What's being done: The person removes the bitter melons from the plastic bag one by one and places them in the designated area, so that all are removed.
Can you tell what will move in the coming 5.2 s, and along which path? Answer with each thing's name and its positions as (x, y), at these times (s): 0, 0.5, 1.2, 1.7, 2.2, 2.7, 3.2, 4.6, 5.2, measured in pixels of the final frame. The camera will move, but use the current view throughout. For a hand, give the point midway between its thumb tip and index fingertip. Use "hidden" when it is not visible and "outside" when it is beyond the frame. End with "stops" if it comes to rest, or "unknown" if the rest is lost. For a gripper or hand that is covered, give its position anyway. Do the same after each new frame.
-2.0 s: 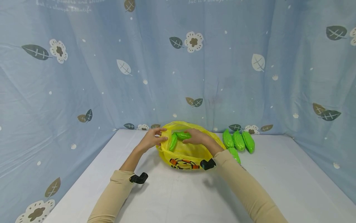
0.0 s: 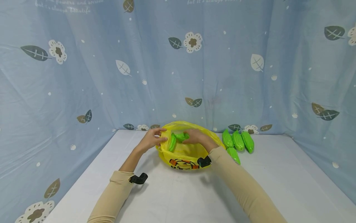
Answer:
green bitter melon: (182, 137) (183, 138) (188, 139) stops

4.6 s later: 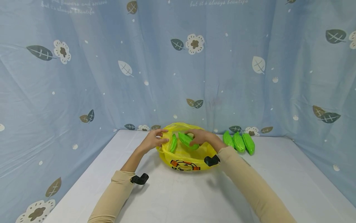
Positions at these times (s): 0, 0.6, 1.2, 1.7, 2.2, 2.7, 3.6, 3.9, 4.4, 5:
green bitter melon: (188, 141) (190, 139) (196, 140) (202, 140) (210, 139) (217, 141) (232, 147) (237, 149) (243, 152) (247, 157)
right hand: (185, 140) (187, 138) (194, 139) (200, 140) (209, 139) (218, 141) (232, 146) (237, 147) (243, 151) (248, 156)

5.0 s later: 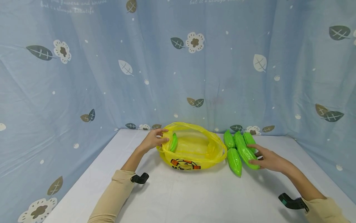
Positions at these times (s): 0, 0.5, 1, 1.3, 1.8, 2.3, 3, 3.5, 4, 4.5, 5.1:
right hand: (248, 156) (249, 159) (249, 161) (249, 160) (251, 159) (253, 153) (248, 145) (239, 139) (230, 136) (223, 134) (214, 134)

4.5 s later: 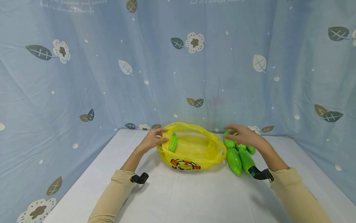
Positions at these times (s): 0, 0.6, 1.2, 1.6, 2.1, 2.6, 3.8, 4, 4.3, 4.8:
right hand: (223, 134) (214, 134) (206, 139) (199, 141) (193, 143) (187, 144) (177, 143) stops

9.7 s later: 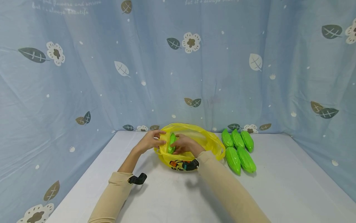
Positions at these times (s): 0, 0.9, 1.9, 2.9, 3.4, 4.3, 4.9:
green bitter melon: (172, 143) (175, 144) (181, 143) (189, 144) (192, 144) (204, 142) (213, 142)
right hand: (172, 141) (176, 143) (181, 141) (190, 140) (195, 139) (207, 137) (216, 138)

